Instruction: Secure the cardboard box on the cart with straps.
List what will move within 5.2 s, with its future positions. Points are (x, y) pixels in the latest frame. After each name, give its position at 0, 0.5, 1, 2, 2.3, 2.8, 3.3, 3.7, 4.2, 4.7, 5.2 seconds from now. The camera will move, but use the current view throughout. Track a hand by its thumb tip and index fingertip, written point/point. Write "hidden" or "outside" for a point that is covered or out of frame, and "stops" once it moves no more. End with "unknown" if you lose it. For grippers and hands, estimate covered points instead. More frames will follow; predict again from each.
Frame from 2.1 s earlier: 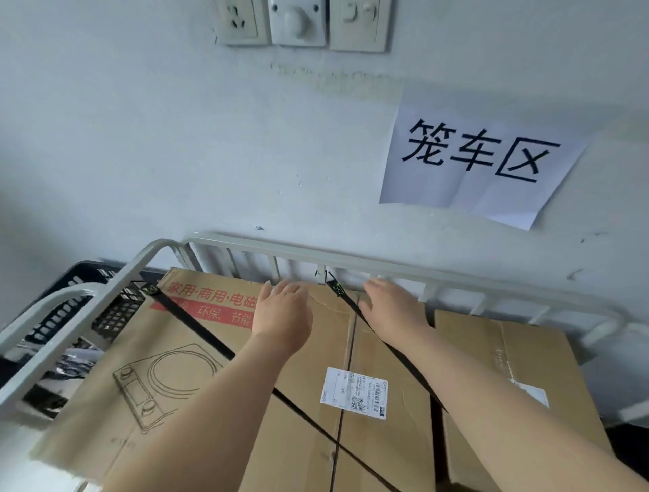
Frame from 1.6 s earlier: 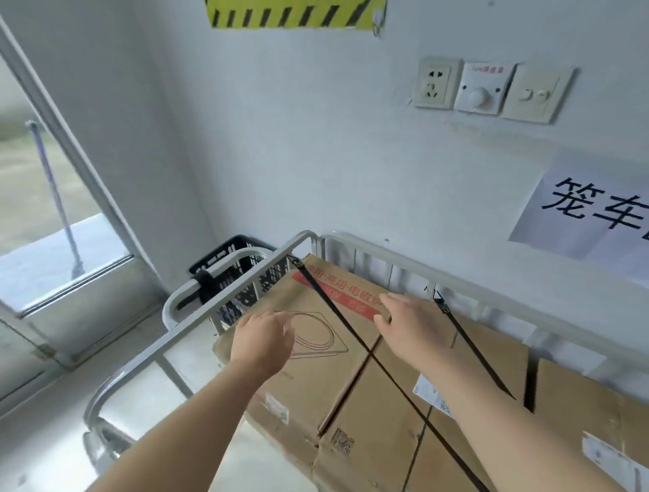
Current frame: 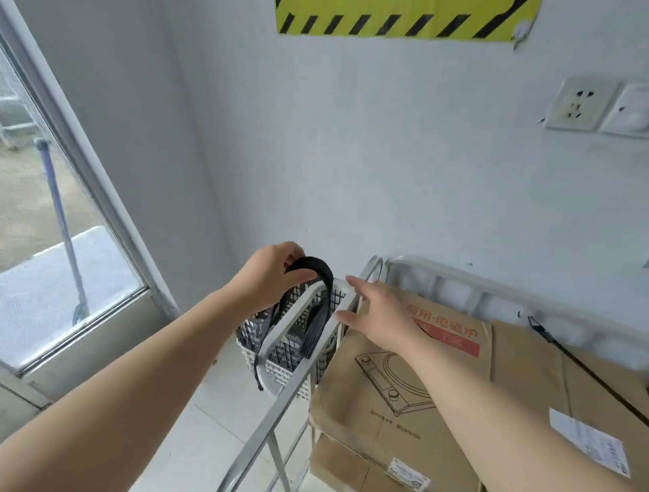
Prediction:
black elastic strap with hooks: (316, 267) (549, 353) outside outside outside outside outside outside (432, 421) (412, 397) (453, 403)
left hand: (314, 272)/(304, 263) (468, 393)/(450, 379) (517, 440)/(505, 449) outside/(642, 456) (594, 408)/(605, 416) (552, 393)/(565, 409) (459, 431)/(458, 434) (367, 437)/(366, 436) (336, 403)/(334, 407) (325, 376)/(325, 380) (371, 361)/(374, 364)
right hand: (333, 312)/(346, 274) (547, 326)/(534, 329) outside outside outside/(629, 437) (633, 420)/(608, 417) (520, 464)/(499, 455) (427, 452)/(437, 457) (376, 396)/(396, 402) (359, 371)/(378, 377) (433, 364)/(441, 377)

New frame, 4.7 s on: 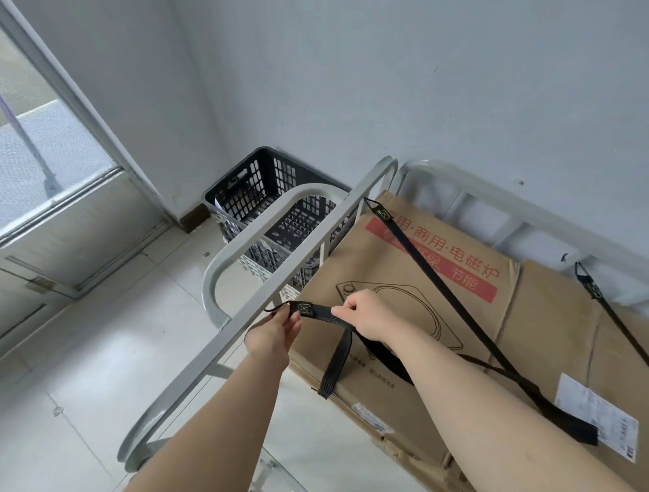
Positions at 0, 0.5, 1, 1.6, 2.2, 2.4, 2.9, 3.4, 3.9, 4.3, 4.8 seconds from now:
black elastic strap with hooks: (390, 360) (434, 382) outside outside outside outside outside hidden outside outside outside
left hand: (291, 307)/(291, 312) (348, 301)/(353, 305) (601, 374)/(621, 375) outside outside outside outside unknown
right hand: (332, 309)/(354, 322) (429, 323)/(437, 342) outside unknown

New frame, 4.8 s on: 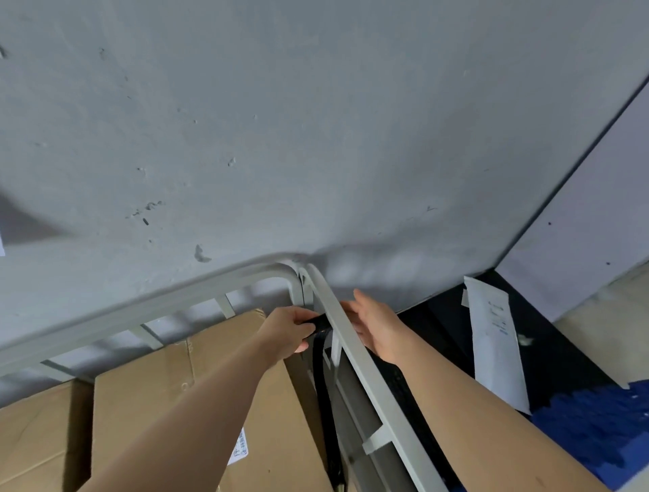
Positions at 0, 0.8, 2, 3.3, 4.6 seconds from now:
black elastic strap with hooks: (319, 325) (317, 333) (222, 419) outside outside
left hand: (309, 325)/(322, 321) (301, 341)/(313, 341) (365, 417)/(370, 441) unknown
right hand: (353, 294)/(330, 309) (385, 317)/(360, 354) (389, 363)/(377, 389) outside unknown

